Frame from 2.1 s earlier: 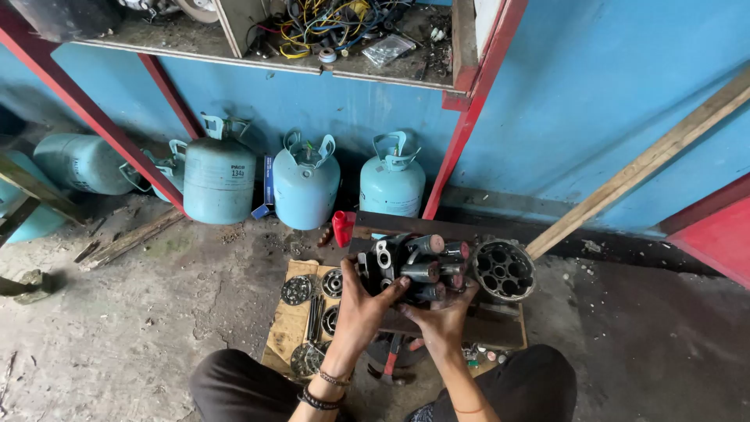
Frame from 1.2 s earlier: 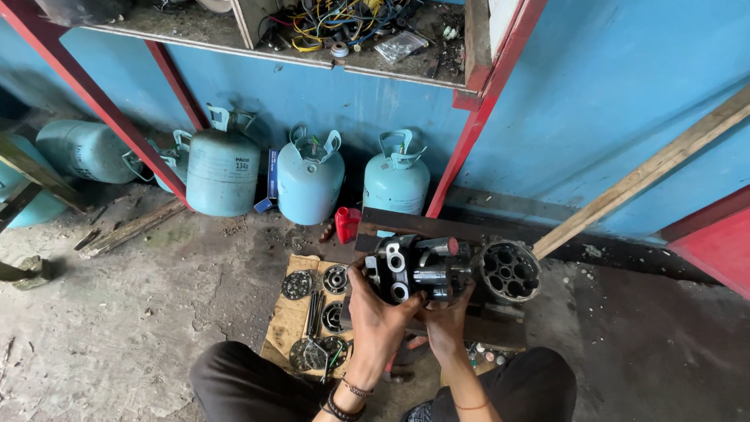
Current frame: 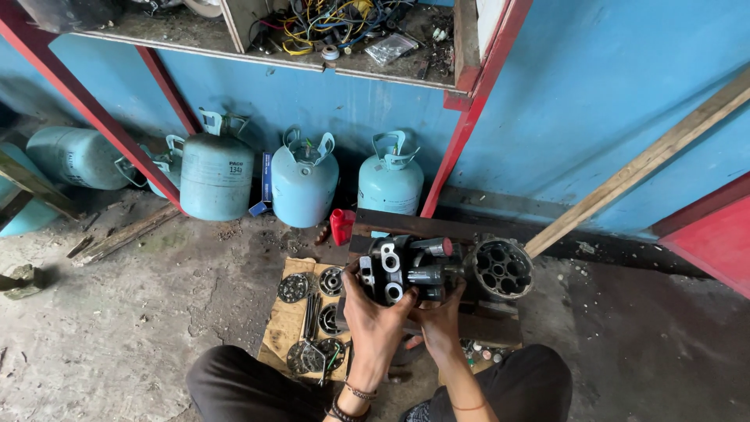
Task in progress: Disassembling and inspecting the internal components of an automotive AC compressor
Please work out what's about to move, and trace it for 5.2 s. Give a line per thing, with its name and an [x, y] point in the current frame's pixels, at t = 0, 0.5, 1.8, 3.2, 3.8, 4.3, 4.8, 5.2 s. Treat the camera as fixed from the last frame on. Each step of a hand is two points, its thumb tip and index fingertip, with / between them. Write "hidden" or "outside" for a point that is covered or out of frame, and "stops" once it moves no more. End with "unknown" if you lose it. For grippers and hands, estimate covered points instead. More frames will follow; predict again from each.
compressor housing with pistons: [404, 270] [400, 273] [400, 273] [399, 272] [394, 265] [390, 262] stops
left hand: [416, 294]/[371, 260] [414, 297]/[369, 263] [415, 297]/[370, 265] [408, 294]/[360, 258] [383, 290]/[355, 250] [386, 292]/[359, 247] [374, 287]/[354, 245] [390, 278]/[367, 235]
right hand: [409, 303]/[461, 275] [410, 306]/[463, 281] [436, 325]/[474, 294] [461, 252]/[465, 237] [429, 255]/[418, 215] [429, 254]/[414, 213] [425, 262]/[416, 215] [432, 257]/[422, 212]

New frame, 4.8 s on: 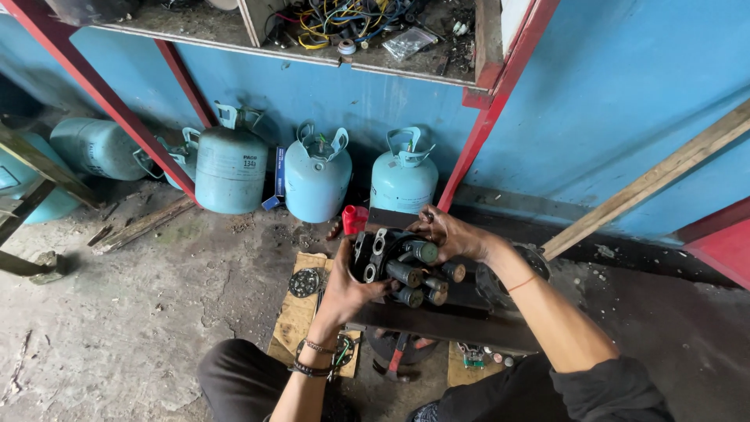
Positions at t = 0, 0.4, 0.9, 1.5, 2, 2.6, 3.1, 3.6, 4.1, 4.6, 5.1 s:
compressor housing with pistons: [397, 265] [402, 262] [411, 259] [432, 257] [429, 257] [416, 267] [431, 296] [429, 310] [443, 314] [440, 314] [429, 317]
left hand: [381, 291]/[361, 247] [397, 283]/[375, 238] [407, 270]/[390, 222] [395, 225]/[380, 213] [426, 279]/[384, 227] [432, 314]/[383, 239] [444, 349]/[376, 274] [453, 352]/[376, 301] [457, 361]/[385, 307] [460, 365]/[373, 312] [447, 352]/[361, 303]
right hand: [434, 268]/[426, 219] [442, 264]/[432, 216] [435, 264]/[449, 224] [446, 260]/[444, 239] [452, 265]/[446, 258] [449, 280]/[448, 259] [465, 260]/[460, 244] [446, 260]/[461, 247] [443, 257]/[456, 242] [454, 238]/[463, 240] [449, 255]/[463, 242]

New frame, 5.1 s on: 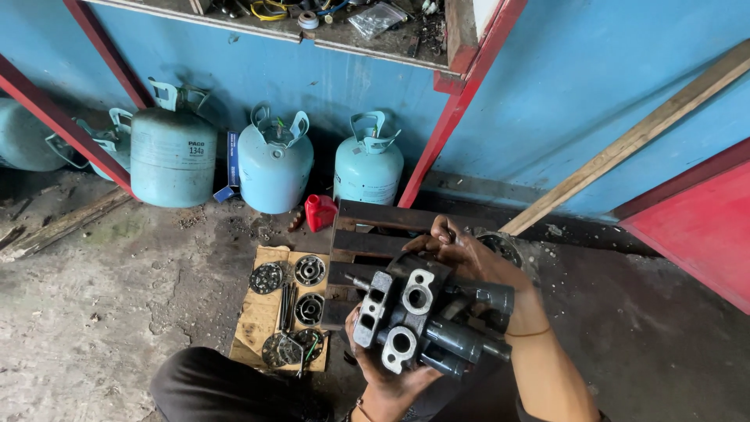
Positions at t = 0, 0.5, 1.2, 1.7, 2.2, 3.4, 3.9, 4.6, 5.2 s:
compressor housing with pistons: [422, 319] [413, 314] [405, 287] [406, 277] [415, 277] [408, 262] [411, 255] [412, 253] [410, 248]
left hand: [443, 354]/[349, 310] [438, 350]/[345, 307] [438, 335]/[354, 276] [436, 338]/[364, 269] [444, 343]/[360, 276] [426, 313]/[362, 247] [393, 281]/[379, 236] [392, 274]/[386, 236] [396, 245]/[370, 235]
right hand: [439, 254]/[451, 238] [445, 287]/[431, 242] [459, 271]/[444, 230] [459, 255]/[452, 253] [448, 248]/[449, 254] [462, 284]/[454, 289] [458, 292]/[449, 297] [438, 237]/[429, 249] [432, 227]/[425, 234]

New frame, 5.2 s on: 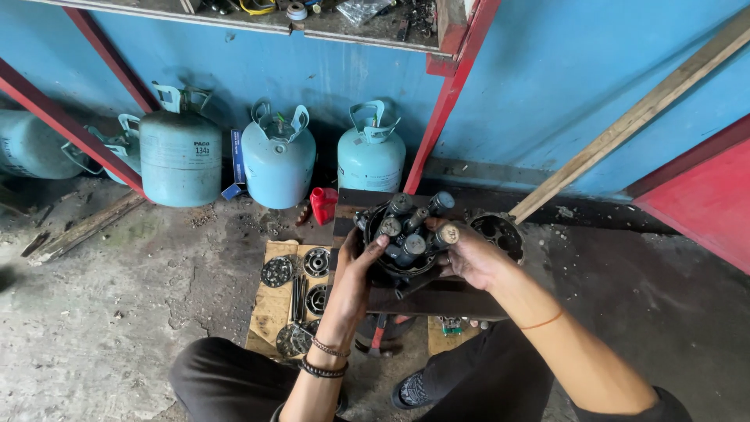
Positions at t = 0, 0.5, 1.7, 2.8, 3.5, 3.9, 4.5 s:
left hand: [384, 239]/[363, 230] [393, 233]/[363, 222] [379, 242]/[360, 219] [385, 249]/[373, 222] [384, 239]/[379, 215] [386, 235]/[386, 213] [377, 243]/[382, 232]
right hand: [424, 219]/[420, 226] [425, 215]/[429, 222] [417, 230]/[423, 239] [421, 240]/[435, 249] [418, 234]/[437, 245] [426, 235]/[441, 246] [426, 236]/[434, 266]

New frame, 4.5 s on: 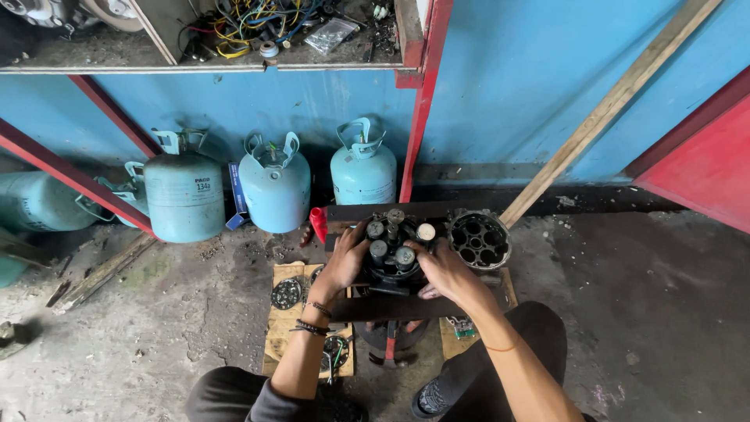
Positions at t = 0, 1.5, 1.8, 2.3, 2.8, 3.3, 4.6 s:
compressor housing with pistons: [394, 249] [404, 245] [405, 249] [407, 251] [405, 247] [406, 249] [412, 245]
left hand: [368, 249]/[374, 238] [421, 275]/[388, 219] [426, 282]/[402, 244] [428, 286]/[407, 245] [422, 281]/[414, 247] [423, 282]/[419, 246] [424, 278]/[428, 216]
right hand: [410, 237]/[424, 266] [434, 244]/[436, 234] [439, 251]/[443, 231] [439, 249]/[434, 209] [434, 243]/[435, 229] [436, 237]/[440, 221] [436, 234]/[442, 214]

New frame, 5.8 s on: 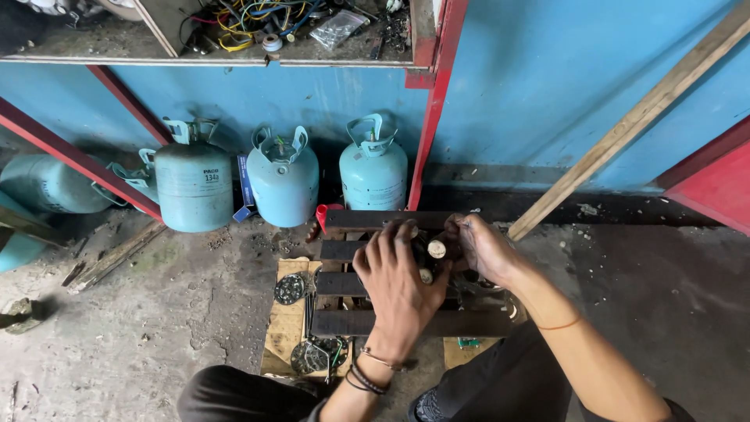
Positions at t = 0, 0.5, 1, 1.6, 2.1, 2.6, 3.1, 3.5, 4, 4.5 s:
left hand: [450, 266]/[412, 220] [444, 258]/[382, 242] [438, 261]/[383, 240] [433, 260]/[385, 242] [434, 262]/[384, 244] [431, 263]/[382, 244] [433, 267]/[386, 245] [436, 269]/[386, 246] [436, 273]/[402, 254] [438, 281]/[422, 265]
right hand: [453, 213]/[449, 229] [440, 237]/[434, 239] [453, 246]/[435, 234] [444, 252]/[438, 254] [440, 253]/[439, 250] [441, 253]/[440, 237] [437, 255]/[433, 253] [441, 258]/[432, 252] [444, 259]/[434, 258] [460, 255]/[429, 252]

